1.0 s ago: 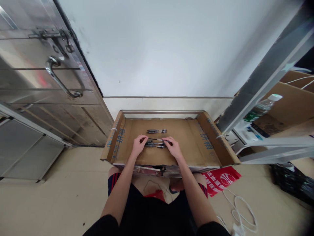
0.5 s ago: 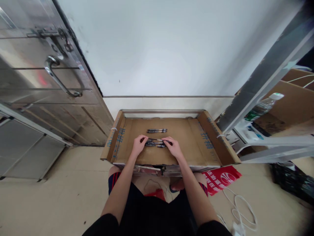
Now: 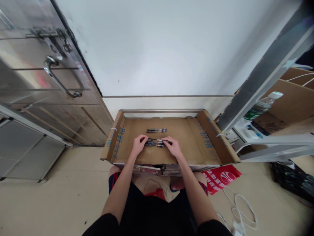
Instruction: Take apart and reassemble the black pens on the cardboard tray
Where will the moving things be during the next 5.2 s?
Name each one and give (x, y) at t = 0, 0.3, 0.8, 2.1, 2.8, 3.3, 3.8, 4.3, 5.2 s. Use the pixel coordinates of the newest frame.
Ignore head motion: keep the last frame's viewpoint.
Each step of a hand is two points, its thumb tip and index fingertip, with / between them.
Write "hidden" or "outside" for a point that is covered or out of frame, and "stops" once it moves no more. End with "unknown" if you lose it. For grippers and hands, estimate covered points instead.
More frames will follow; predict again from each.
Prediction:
thin black ink refill: (155, 139) (155, 139) (156, 139) (156, 139) (157, 140) (158, 140) (164, 135) (164, 135) (161, 137)
right hand: (164, 141)/(161, 140) (164, 141)/(162, 139) (165, 140)/(164, 139) (171, 138)/(166, 137) (168, 140)/(163, 137) (166, 141)/(163, 140) (171, 139)/(169, 137) stops

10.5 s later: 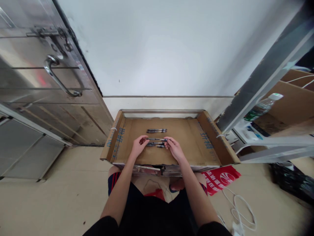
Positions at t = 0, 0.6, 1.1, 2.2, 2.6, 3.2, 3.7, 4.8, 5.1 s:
left hand: (148, 141)/(148, 138) (149, 141)/(149, 140) (149, 141)/(149, 139) (149, 142)/(149, 141) (149, 142)/(149, 141) (148, 140)/(149, 138) (147, 138)/(148, 137) (147, 133)/(148, 133) (147, 133)/(148, 133)
right hand: (168, 140)/(165, 139) (168, 140)/(165, 139) (168, 140)/(165, 139) (171, 140)/(166, 139) (170, 140)/(166, 139) (167, 139)/(165, 138) (167, 138)/(164, 137) (164, 135)/(164, 136) (164, 134)/(165, 134)

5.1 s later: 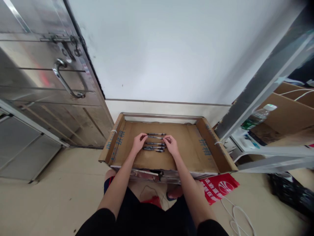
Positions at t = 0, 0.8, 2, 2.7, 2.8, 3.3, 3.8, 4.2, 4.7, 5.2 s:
black pen: (155, 137) (155, 137) (156, 139) (156, 138) (156, 137) (154, 136) (152, 136) (153, 137) (147, 136) (145, 136)
right hand: (164, 138)/(164, 139) (164, 138)/(163, 138) (164, 138)/(164, 138) (165, 138)/(164, 137) (165, 138)/(165, 137) (171, 139)/(171, 137) (169, 142)/(167, 141) (165, 140)/(163, 138) stops

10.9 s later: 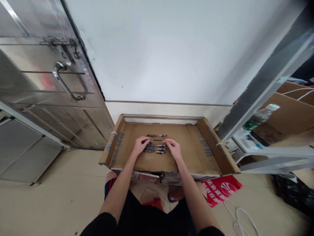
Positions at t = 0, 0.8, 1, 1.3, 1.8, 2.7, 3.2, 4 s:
black pen: (145, 140) (146, 140) (146, 140) (144, 138) (147, 139) (152, 140) (152, 142) (150, 137)

